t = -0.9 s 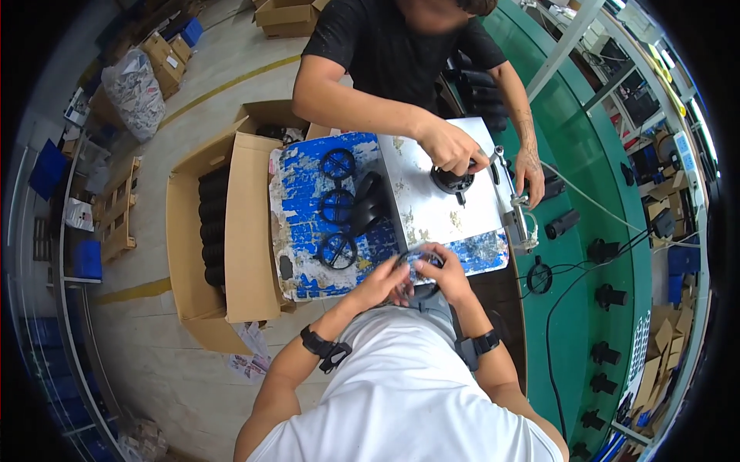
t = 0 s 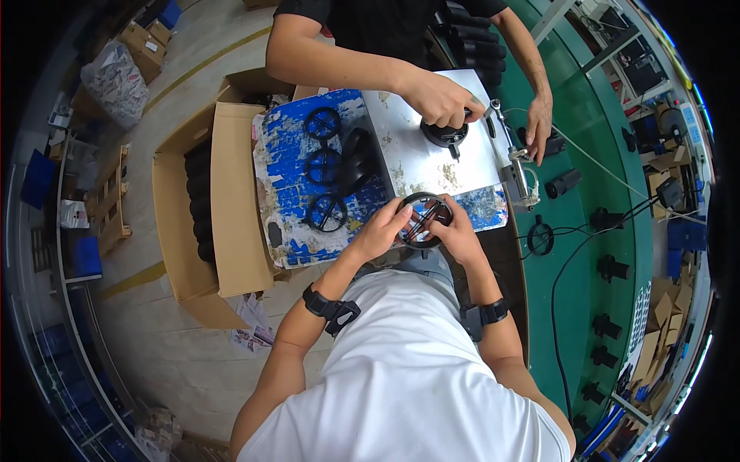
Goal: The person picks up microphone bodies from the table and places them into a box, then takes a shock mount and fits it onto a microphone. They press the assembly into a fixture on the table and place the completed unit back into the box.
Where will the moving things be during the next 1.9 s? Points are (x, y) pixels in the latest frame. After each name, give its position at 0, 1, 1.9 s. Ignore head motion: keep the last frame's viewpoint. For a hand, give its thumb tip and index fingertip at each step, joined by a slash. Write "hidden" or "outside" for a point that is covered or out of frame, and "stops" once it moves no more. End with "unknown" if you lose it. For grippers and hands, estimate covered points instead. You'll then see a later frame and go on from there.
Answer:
black ring-shaped shock mount: (423, 219) (452, 130) (443, 126)
left hand: (409, 207)/(411, 216) (443, 128)/(442, 112) unknown
right hand: (428, 221)/(427, 205) (456, 132)/(460, 113) (548, 114)/(539, 114)

